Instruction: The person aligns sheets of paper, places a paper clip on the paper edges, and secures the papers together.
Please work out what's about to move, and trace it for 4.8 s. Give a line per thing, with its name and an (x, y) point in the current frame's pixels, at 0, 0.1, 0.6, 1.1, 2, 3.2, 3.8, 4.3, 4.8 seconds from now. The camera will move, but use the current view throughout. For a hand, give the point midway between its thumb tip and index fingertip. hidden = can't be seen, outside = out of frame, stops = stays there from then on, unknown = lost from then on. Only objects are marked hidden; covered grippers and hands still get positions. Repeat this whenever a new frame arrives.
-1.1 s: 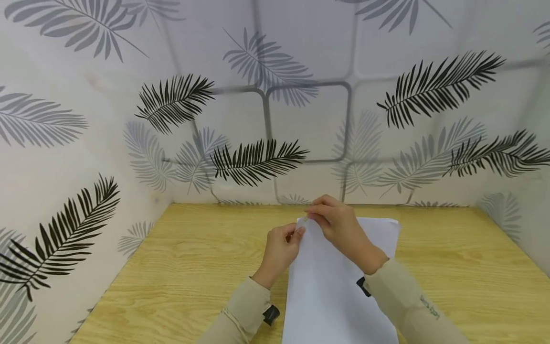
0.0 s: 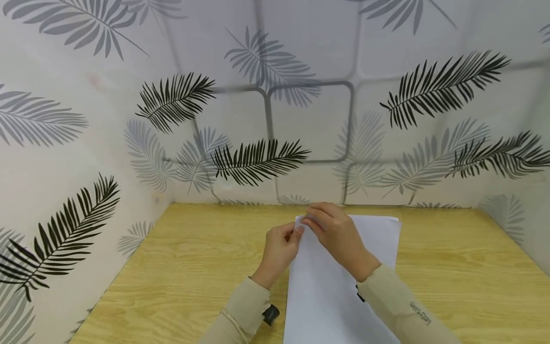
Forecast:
stack of white paper sheets: (342, 282) (342, 282) (342, 281) (339, 276) (334, 271) (344, 252) (338, 251) (332, 240) (337, 244)
small paper clip: hidden hidden hidden (297, 216) (286, 213) (304, 177) (299, 177) (288, 171) (292, 175)
left hand: (298, 231) (298, 230) (298, 229) (295, 229) (291, 220) (298, 224) (293, 224) (287, 219) (289, 231)
right hand: (304, 214) (303, 215) (302, 216) (334, 199) (364, 225) (382, 207) (374, 212) (364, 225) (367, 228)

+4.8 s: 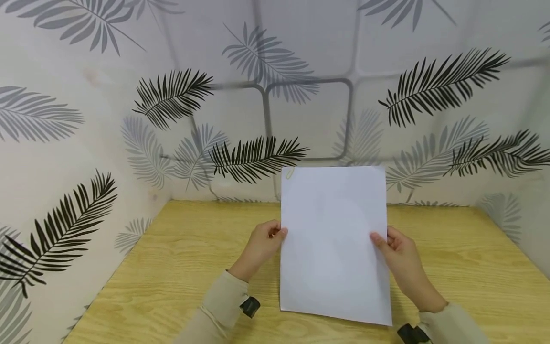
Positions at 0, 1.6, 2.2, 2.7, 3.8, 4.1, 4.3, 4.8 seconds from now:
stack of white paper sheets: (334, 242) (328, 261) (326, 264) (325, 265) (320, 259) (320, 256) stops
small paper clip: (290, 173) (292, 200) (291, 209) (289, 214) (288, 213) stops
left hand: (286, 229) (289, 241) (295, 249) (296, 261) (292, 254) stops
right hand: (365, 226) (360, 249) (350, 252) (348, 256) (344, 254) stops

